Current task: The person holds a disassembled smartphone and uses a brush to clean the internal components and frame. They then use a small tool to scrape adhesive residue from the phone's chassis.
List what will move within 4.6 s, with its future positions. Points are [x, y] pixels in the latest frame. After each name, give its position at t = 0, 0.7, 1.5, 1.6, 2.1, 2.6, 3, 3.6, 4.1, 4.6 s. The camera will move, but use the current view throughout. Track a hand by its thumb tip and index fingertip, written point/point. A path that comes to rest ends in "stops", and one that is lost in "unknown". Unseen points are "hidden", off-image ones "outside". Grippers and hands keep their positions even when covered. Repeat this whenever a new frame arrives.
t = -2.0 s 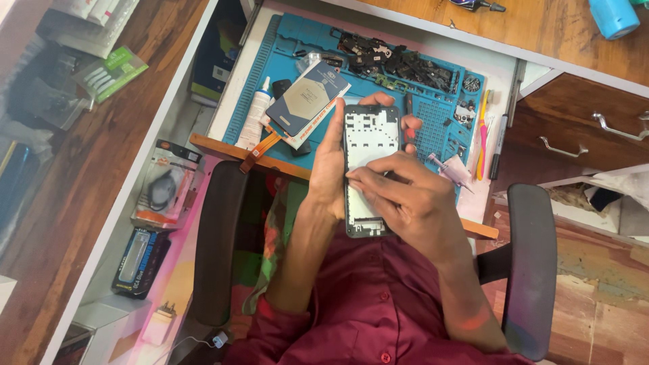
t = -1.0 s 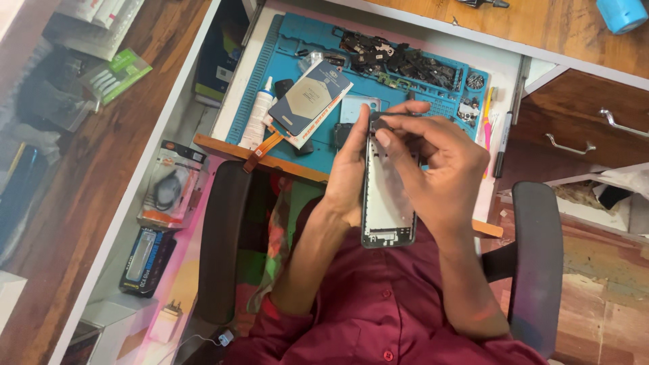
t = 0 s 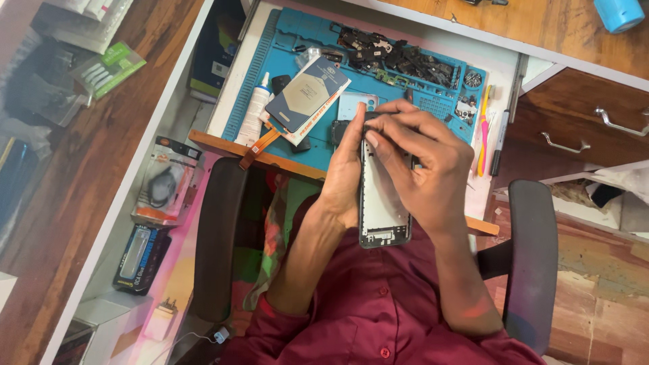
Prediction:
smartphone chassis with silver plate: [385, 182] [371, 166] [389, 186] [388, 186] [353, 159] [383, 187] [381, 186] [372, 172] [375, 178] [388, 192]
small dark scraping blade: [368, 128] [372, 125] [377, 122] [371, 127] [342, 222] [371, 123] [370, 122] [348, 176] hidden hidden
left hand: [355, 109]/[398, 120] [330, 89]/[383, 102] [361, 114]/[411, 113] [358, 109]/[406, 111] [308, 98]/[351, 102] [355, 111]/[412, 109] [351, 113]/[407, 111] [336, 101]/[385, 110] [348, 103]/[400, 99] [350, 122]/[408, 120]
right hand: [370, 134]/[375, 116] [365, 200]/[361, 184] [380, 132]/[386, 117] [375, 134]/[378, 117] [356, 234]/[349, 217] [373, 134]/[381, 115] [373, 132]/[379, 116] [358, 185]/[355, 171] [390, 181]/[394, 173] [419, 153]/[417, 142]

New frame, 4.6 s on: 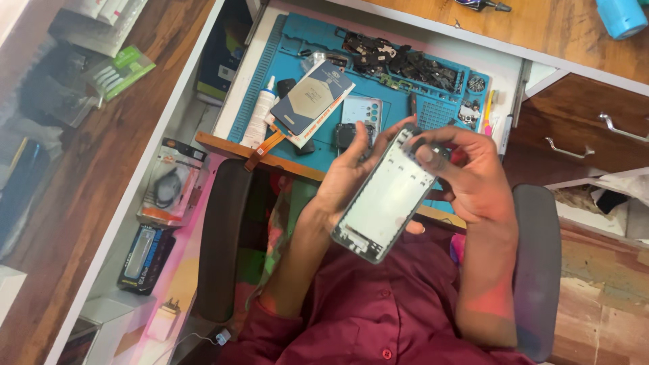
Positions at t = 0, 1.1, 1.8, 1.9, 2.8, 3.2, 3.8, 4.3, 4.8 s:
smartphone chassis with silver plate: [390, 194] [390, 157] [398, 167] [398, 167] [406, 161] [408, 169] [407, 178] [411, 181] [410, 183]
small dark scraping blade: hidden hidden [442, 110] [442, 110] [361, 165] [360, 169] [366, 169] [362, 167] [359, 180]
left hand: [354, 124]/[412, 123] [416, 189]/[373, 129] [423, 195]/[382, 140] [423, 196]/[382, 141] [409, 190]/[386, 148] [413, 191]/[386, 152] [416, 200]/[394, 153] [416, 205]/[393, 148] [412, 210]/[394, 155]
right hand: [422, 155]/[420, 145] [455, 127]/[463, 116] [444, 118]/[453, 108] [443, 119]/[452, 108] [367, 178]/[375, 163] [367, 180]/[373, 163] [376, 177]/[377, 158] [371, 177]/[372, 157] [369, 189]/[368, 169]

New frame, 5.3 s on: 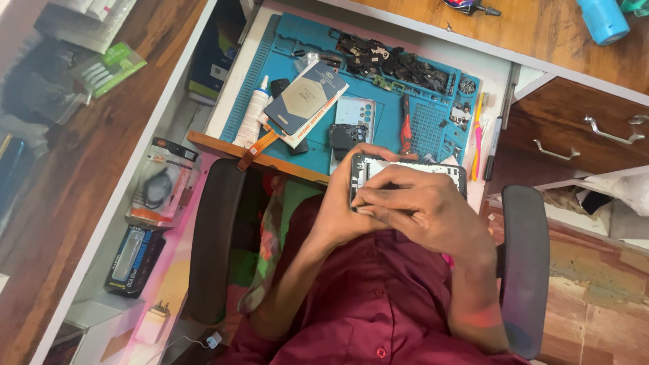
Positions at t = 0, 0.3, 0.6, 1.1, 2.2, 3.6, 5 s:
smartphone chassis with silver plate: [409, 185] [409, 186] [410, 185] [408, 183] [408, 185] [415, 185] [395, 202]
small dark scraping blade: [354, 207] [375, 168] [367, 160] [361, 160] [363, 158] [370, 160] [400, 163]
left hand: [399, 218]/[388, 161] [411, 223]/[399, 158] [410, 210]/[396, 155] [405, 208]/[387, 154] [406, 212]/[389, 160] [415, 214]/[395, 159] [394, 200]/[382, 121]
right hand: [370, 211]/[361, 200] [385, 177]/[385, 161] [371, 170]/[375, 151] [367, 164]/[372, 147] [368, 169]/[373, 148] [375, 169]/[380, 149] [408, 175]/[409, 156]

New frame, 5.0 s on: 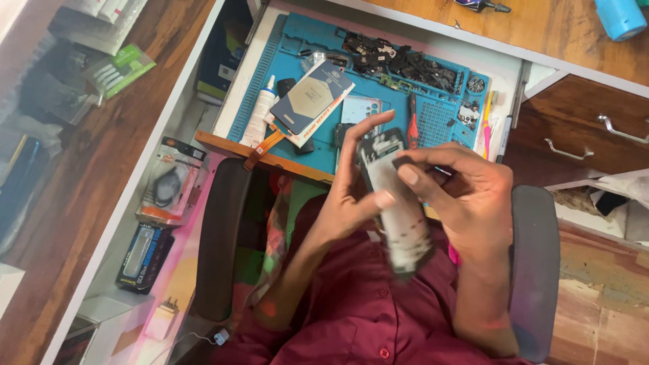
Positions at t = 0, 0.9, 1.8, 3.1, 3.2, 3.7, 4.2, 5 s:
smartphone chassis with silver plate: [396, 201] [381, 203] [378, 209] [374, 201] [377, 201] [371, 188] [372, 193] [373, 200]
small dark scraping blade: [401, 162] [383, 137] [381, 143] [353, 179] [366, 173] [370, 166] [359, 168] [381, 135]
left hand: [394, 199]/[382, 120] [356, 157]/[391, 125] [358, 158]/[413, 148] [344, 152]/[382, 136] [348, 150]/[388, 135] [319, 142]/[376, 132] [348, 144]/[389, 125] [356, 148]/[392, 156]
right hand: [409, 174]/[410, 155] [388, 147]/[396, 129] [384, 150]/[391, 135] [361, 187]/[362, 171] [371, 182]/[374, 164] [374, 177]/[380, 160] [364, 175]/[371, 158] [384, 146]/[392, 127]

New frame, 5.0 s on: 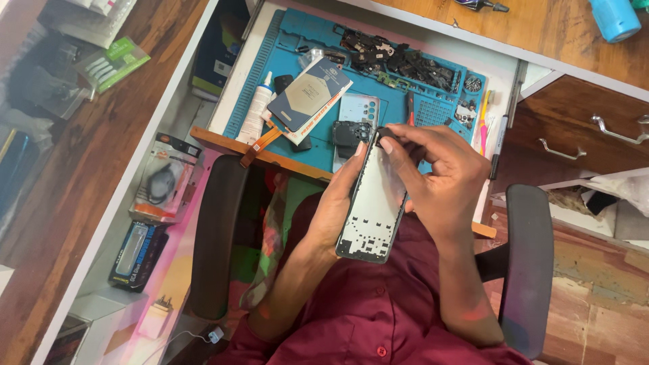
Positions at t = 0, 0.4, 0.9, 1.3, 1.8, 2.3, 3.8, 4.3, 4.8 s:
smartphone chassis with silver plate: [375, 198] [376, 197] [369, 194] [366, 193] [369, 195] [368, 195] [364, 172] [370, 174] [377, 194]
small dark scraping blade: [384, 133] [384, 132] [362, 153] [355, 167] [356, 169] [354, 171] [338, 211] [359, 172] [381, 129]
left hand: [358, 146]/[395, 154] [359, 147]/[391, 152] [351, 144]/[382, 126] [349, 143]/[380, 130] [352, 145]/[383, 131] [351, 143]/[381, 130] [339, 133]/[378, 138] [341, 131]/[372, 123] [355, 145]/[381, 136]
right hand: [388, 144]/[395, 125] [387, 143]/[396, 125] [367, 160]/[369, 142] [360, 174]/[363, 159] [362, 178]/[365, 162] [358, 179]/[362, 165] [347, 215]/[345, 203] [370, 184]/[366, 168] [388, 139]/[393, 120]

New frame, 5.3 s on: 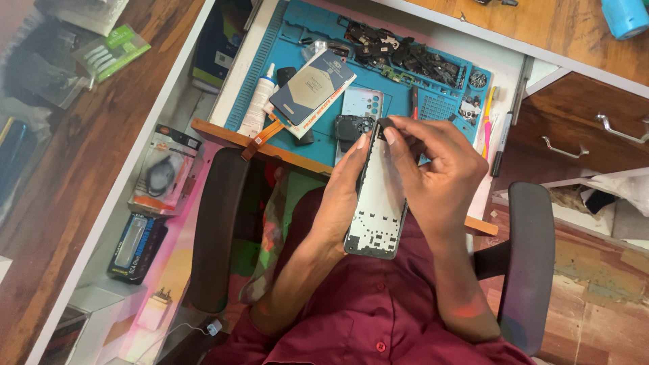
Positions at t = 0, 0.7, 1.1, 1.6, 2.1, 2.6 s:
smartphone chassis with silver plate: [379, 191] [376, 193] [378, 194] [380, 196] [384, 202] [388, 204]
small dark scraping blade: [385, 123] [383, 125] [379, 129] [387, 129] [381, 139] [395, 137]
left hand: [360, 141]/[386, 131] [358, 143]/[385, 136] [358, 147]/[381, 141] [361, 151]/[385, 134] [363, 154]/[392, 144] [368, 156]/[397, 140]
right hand: [390, 131]/[397, 114] [388, 134]/[394, 117] [385, 137]/[389, 119] [392, 138]/[399, 120] [385, 146]/[390, 128] [399, 144]/[406, 127]

